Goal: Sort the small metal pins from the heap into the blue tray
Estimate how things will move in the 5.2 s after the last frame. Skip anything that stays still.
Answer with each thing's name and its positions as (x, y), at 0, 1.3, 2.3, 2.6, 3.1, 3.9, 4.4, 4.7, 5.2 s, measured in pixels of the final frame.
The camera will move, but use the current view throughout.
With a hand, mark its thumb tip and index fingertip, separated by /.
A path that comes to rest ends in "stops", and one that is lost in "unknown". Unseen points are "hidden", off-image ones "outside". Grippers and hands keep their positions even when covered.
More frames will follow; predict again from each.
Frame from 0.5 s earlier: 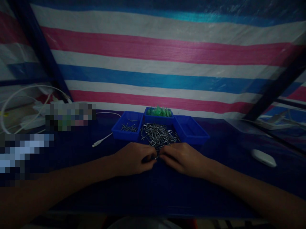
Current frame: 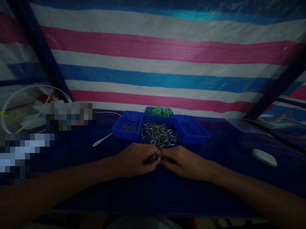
small metal pin: (159, 158) (158, 154) (158, 156) (157, 153) (159, 156) (139, 122) hidden hidden hidden
left hand: (156, 162)/(158, 160) (153, 158)/(154, 157) (156, 159)/(155, 159) (154, 157)/(153, 156) (158, 160)/(161, 156) (135, 128)/(131, 128) (142, 146)/(139, 148) (141, 147)/(144, 142) (142, 147)/(143, 141)
right hand: (162, 164)/(162, 165) (163, 158)/(162, 159) (163, 157)/(161, 158) (164, 156)/(162, 155) (163, 158)/(163, 160) (164, 154)/(165, 155) stops

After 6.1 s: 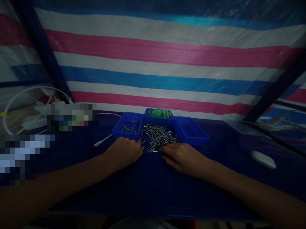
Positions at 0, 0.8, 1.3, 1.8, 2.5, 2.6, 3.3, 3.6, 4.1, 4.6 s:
small metal pin: (143, 142) (150, 150) (156, 155) (157, 156) (160, 155) (159, 152) (159, 150) (134, 123) hidden hidden
left hand: (143, 147)/(138, 143) (141, 147)/(137, 148) (152, 157)/(148, 157) (154, 159)/(151, 159) (157, 156)/(159, 155) (156, 153)/(158, 152) (155, 150)/(158, 150) (133, 125)/(131, 126) (137, 132)/(133, 133) (144, 147)/(146, 144)
right hand: (164, 157)/(164, 157) (164, 157)/(164, 157) (162, 160)/(160, 158) (162, 159)/(163, 160) (163, 158)/(161, 159) (163, 156)/(162, 156) (163, 159)/(157, 150) (164, 157)/(159, 153) (164, 159)/(159, 155) (164, 160)/(163, 159)

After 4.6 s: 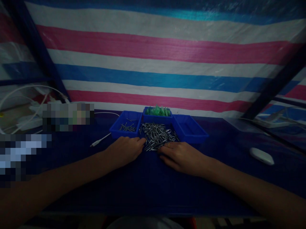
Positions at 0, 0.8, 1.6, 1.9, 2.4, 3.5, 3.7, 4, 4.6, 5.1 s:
left hand: (142, 146)/(144, 143) (143, 143)/(147, 140) (142, 142)/(144, 143) (145, 144)/(144, 144) (149, 144)/(149, 145) (155, 158)/(153, 157) (156, 157)/(155, 156) (153, 156)/(150, 154) stops

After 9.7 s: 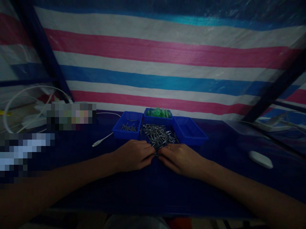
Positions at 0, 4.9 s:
left hand: (152, 157)/(150, 158) (129, 200)/(136, 197)
right hand: (161, 158)/(162, 158) (149, 136)/(151, 137)

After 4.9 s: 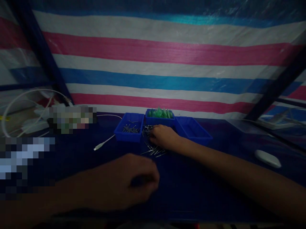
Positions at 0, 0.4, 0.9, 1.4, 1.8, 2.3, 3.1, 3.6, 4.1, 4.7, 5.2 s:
small metal pin: hidden hidden (162, 160) (161, 155) (163, 160) (158, 167) (160, 161) (161, 157) (160, 159) (162, 159) (162, 156)
left hand: (135, 205)/(142, 202) (159, 158)/(151, 167) (161, 163)/(160, 165) (159, 158)/(161, 157) (160, 162)/(163, 164) (154, 164)/(162, 167) (158, 163)/(164, 166) (159, 160)/(160, 159) (161, 164)/(164, 160) (160, 162)/(162, 160) (159, 159)/(157, 160)
right hand: (153, 137)/(155, 138) (162, 141)/(162, 142) (166, 162)/(164, 163) (167, 155)/(164, 157) (164, 161)/(163, 163) (167, 166)/(164, 166) (166, 168)/(164, 163) (166, 158)/(165, 162) (163, 164)/(162, 166) (166, 162)/(163, 162) (167, 159)/(165, 160)

